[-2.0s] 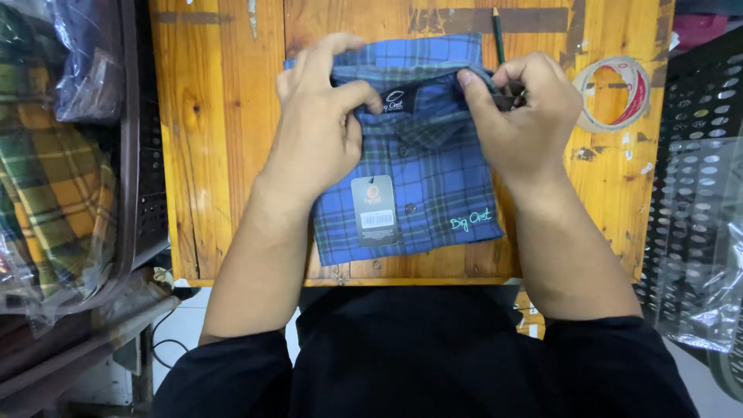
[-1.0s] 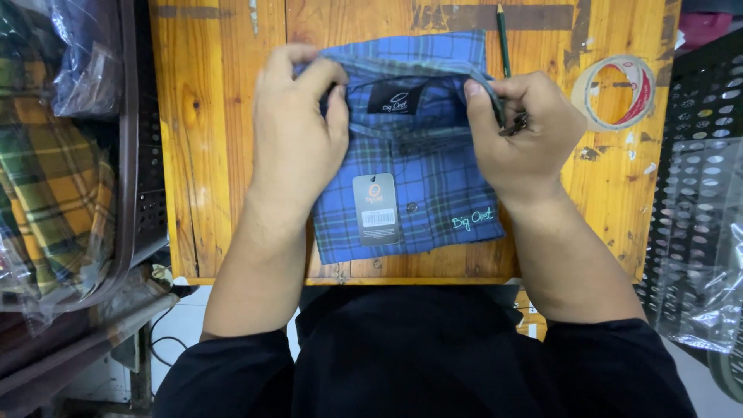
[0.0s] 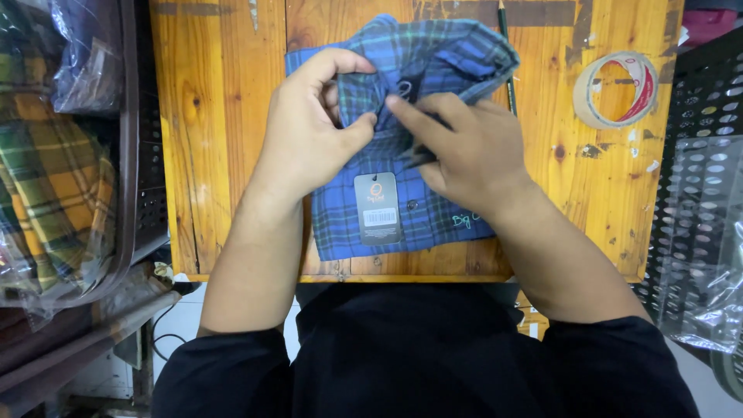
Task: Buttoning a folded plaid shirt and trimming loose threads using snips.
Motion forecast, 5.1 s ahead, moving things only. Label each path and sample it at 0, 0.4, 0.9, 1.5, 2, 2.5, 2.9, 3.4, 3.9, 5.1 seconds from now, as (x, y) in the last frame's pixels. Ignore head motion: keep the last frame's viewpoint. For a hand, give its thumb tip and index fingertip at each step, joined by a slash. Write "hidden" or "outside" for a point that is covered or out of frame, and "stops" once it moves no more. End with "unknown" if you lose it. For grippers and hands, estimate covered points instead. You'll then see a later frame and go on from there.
black thread snips: (423, 153) (445, 148) (446, 143) (453, 122) (437, 124) (437, 129) (452, 118) (456, 123) (459, 123) (463, 101)
left hand: (372, 115)/(373, 76) (355, 107)/(337, 90) (349, 87)/(336, 64) (381, 105)/(391, 64) (369, 116)/(400, 103) (389, 109)/(391, 98) (402, 139)/(405, 102) (414, 134)/(417, 109) (396, 108)/(394, 115) (404, 116)/(383, 115)
right hand: (428, 144)/(393, 100) (420, 124)/(415, 111) (411, 121)/(417, 110) (430, 104)/(422, 81) (408, 113)/(413, 86) (396, 123)/(415, 121) (408, 116)/(418, 123) (409, 129)/(418, 132) (410, 120)/(418, 125) (413, 109)/(428, 92)

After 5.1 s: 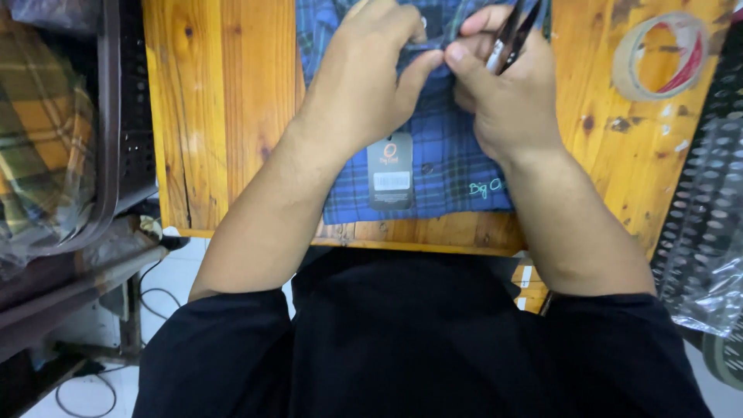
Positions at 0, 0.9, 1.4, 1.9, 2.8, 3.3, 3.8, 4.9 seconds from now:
black thread snips: (509, 41) (525, 43) (526, 44) (530, 52) (574, 27) (595, 31) (599, 23) (564, 44)
left hand: (437, 56)/(413, 51) (456, 53)/(414, 82) (450, 54)/(429, 78) (449, 52)/(412, 78) unknown
right hand: (450, 47)/(468, 28) (468, 43)/(478, 36) (458, 38)/(463, 46) (459, 52)/(501, 79) (496, 22)/(519, 22) (528, 74)/(546, 46) (522, 59)/outside (522, 46)/(550, 39)

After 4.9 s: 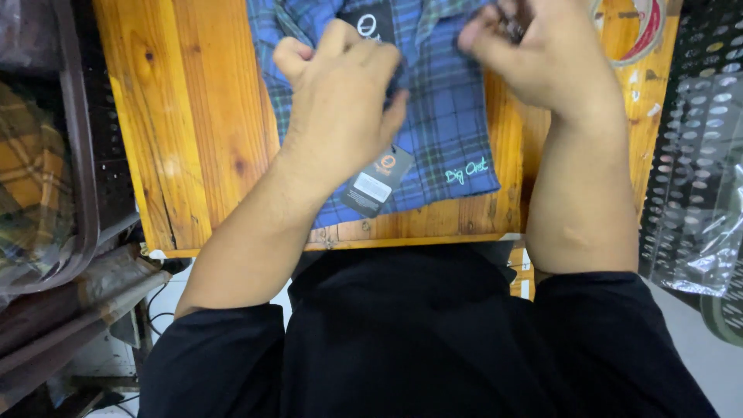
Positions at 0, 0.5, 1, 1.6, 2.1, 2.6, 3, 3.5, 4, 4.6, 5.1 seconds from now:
blue plaid shirt: (381, 95) (386, 82) (390, 80) (368, 73) (362, 79) (365, 78) (367, 83) (383, 86) (370, 89) (367, 87) (363, 89)
black thread snips: (511, 21) (517, 15) (524, 9) stops
left hand: (405, 99)/(384, 81) (457, 196)/(489, 159) (446, 164)/(434, 143) (395, 127)/(381, 164) (397, 180)/(397, 183) (408, 149)/(397, 142) (400, 119)/(396, 129) (363, 34)/(371, 12) (324, 66)/(345, 65) (345, 99)/(340, 55) (304, 33)/outside

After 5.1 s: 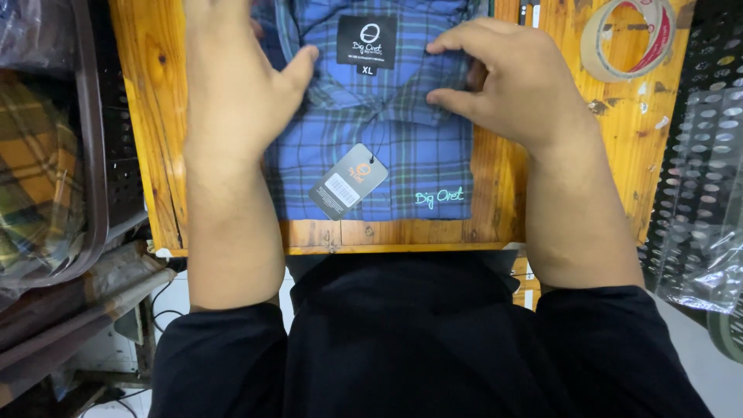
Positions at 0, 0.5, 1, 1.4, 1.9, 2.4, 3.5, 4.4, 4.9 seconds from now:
left hand: (316, 45)/outside (308, 48)/(281, 30) (298, 58)/outside (305, 50)/(346, 31) (386, 68)/(381, 55) (388, 66)/(382, 72) (397, 83)/(396, 76) (337, 61)/(353, 43) (301, 67)/(311, 42)
right hand: (431, 97)/(435, 52) (409, 59)/(409, 41) (362, 93)/(385, 41) (376, 67)/(376, 54) (402, 60)/(400, 65) (393, 77)/(390, 56) (393, 100)/(406, 79) (395, 105)/(415, 84) (473, 28)/(502, 48)

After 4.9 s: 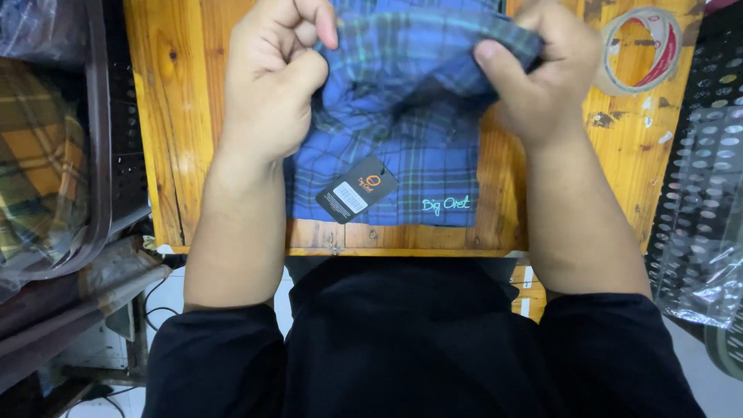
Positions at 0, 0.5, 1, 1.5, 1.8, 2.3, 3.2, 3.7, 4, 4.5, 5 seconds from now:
blue plaid shirt: (392, 104) (383, 108) (376, 111) (375, 106) (376, 103) (382, 106) (372, 104) (375, 95) (377, 93) (379, 96) (376, 91)
left hand: (316, 71)/(329, 48) (319, 79)/(326, 59) (381, 81)/(386, 1) (370, 49)/(317, 93) (345, 27)/(357, 37) (357, 43)/(368, 39) (271, 57)/(268, 60) (423, 106)/(415, 102) (443, 133)/(422, 140) (434, 132)/(425, 146) (418, 99)/(436, 80)
right hand: (486, 40)/(514, 60) (493, 61)/(530, 80) (457, 59)/(488, 60) (480, 43)/(498, 30) (376, 122)/(376, 93) (395, 124)/(409, 112) (485, 48)/(495, 24) (482, 62)/outside (488, 59)/outside (494, 65)/outside outside

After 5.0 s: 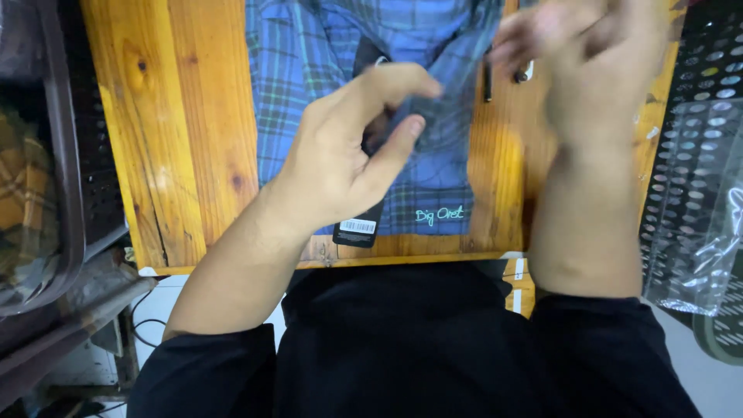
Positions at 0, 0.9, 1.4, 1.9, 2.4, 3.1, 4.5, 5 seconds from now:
black thread snips: (525, 64) (570, 4) (461, 121) (451, 122) (452, 123) (448, 123) (465, 119) (487, 104)
left hand: (412, 117)/(430, 98) (435, 133)/(431, 101) (431, 125)/(421, 82) (435, 131)/(420, 84) (435, 131)/(421, 83) (435, 129)/(420, 86) (436, 133)/(424, 83) (410, 108)/(406, 108)
right hand: (536, 1)/outside (568, 2)/(566, 22) (443, 142)/(462, 97) (438, 142)/(458, 102) (441, 140)/(460, 103) (439, 139)/(454, 109) (451, 128)/(470, 102) (463, 117)/(487, 80)

